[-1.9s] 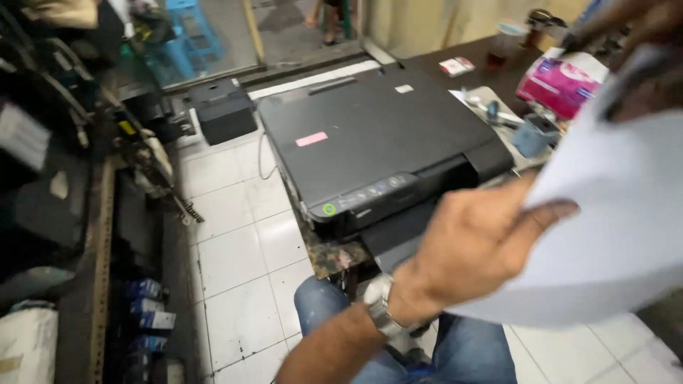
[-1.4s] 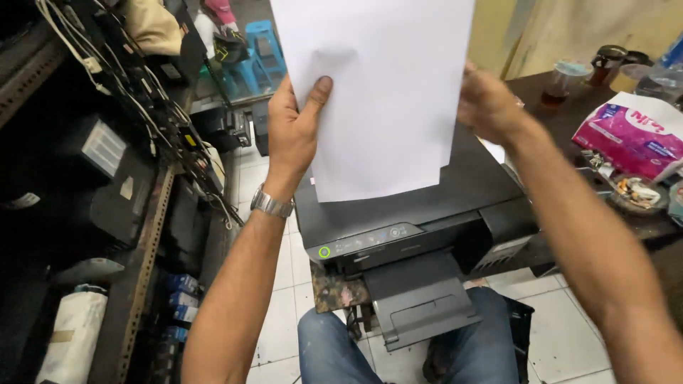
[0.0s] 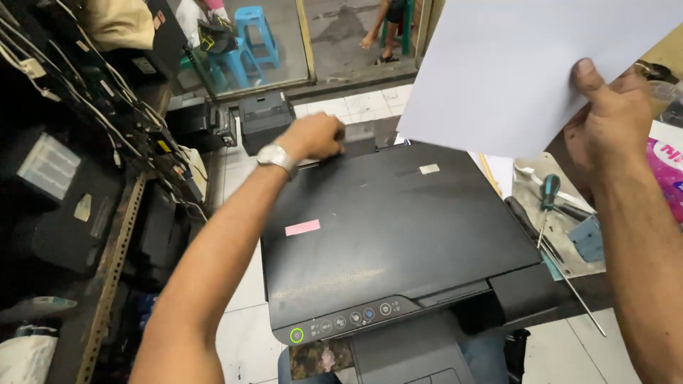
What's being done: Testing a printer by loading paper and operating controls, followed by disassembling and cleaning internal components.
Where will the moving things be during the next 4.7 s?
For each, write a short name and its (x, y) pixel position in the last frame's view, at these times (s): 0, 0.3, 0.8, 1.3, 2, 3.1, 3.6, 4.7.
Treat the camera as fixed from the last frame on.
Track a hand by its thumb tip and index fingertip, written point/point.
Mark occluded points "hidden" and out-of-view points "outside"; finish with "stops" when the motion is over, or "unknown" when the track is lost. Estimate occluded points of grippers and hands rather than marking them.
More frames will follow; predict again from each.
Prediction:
stack of white paper sheets: (523, 64) (498, 57) (381, 59) (332, 65) (341, 68) (335, 73) (334, 75) (327, 98)
dark gray printer paper support flap: (357, 141) (346, 121) hidden hidden hidden hidden hidden hidden
left hand: (338, 147)/(335, 140) (330, 96)/(328, 91) (279, 54)/(291, 46) (299, 97)/(300, 92) (309, 103)/(307, 107) (295, 125)/(298, 115) (292, 131)/(297, 120) (287, 82)/(284, 67)
right hand: (581, 60)/(594, 44) (565, 50)/(583, 27) (438, 52)/(444, 33) (379, 79)/(376, 67) (384, 110)/(384, 96) (386, 116)/(384, 103) (383, 120)/(384, 113) (386, 113)/(387, 102)

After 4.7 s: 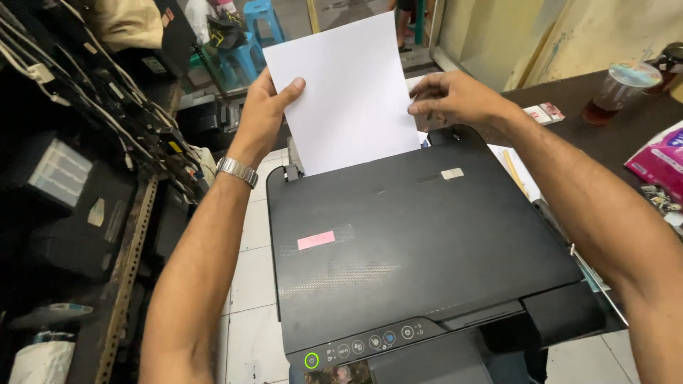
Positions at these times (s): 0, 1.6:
stack of white paper sheets: (344, 96) (383, 149)
left hand: (300, 80)/(297, 63) (340, 130)/(328, 105)
right hand: (409, 111)/(409, 99) (461, 195)/(454, 181)

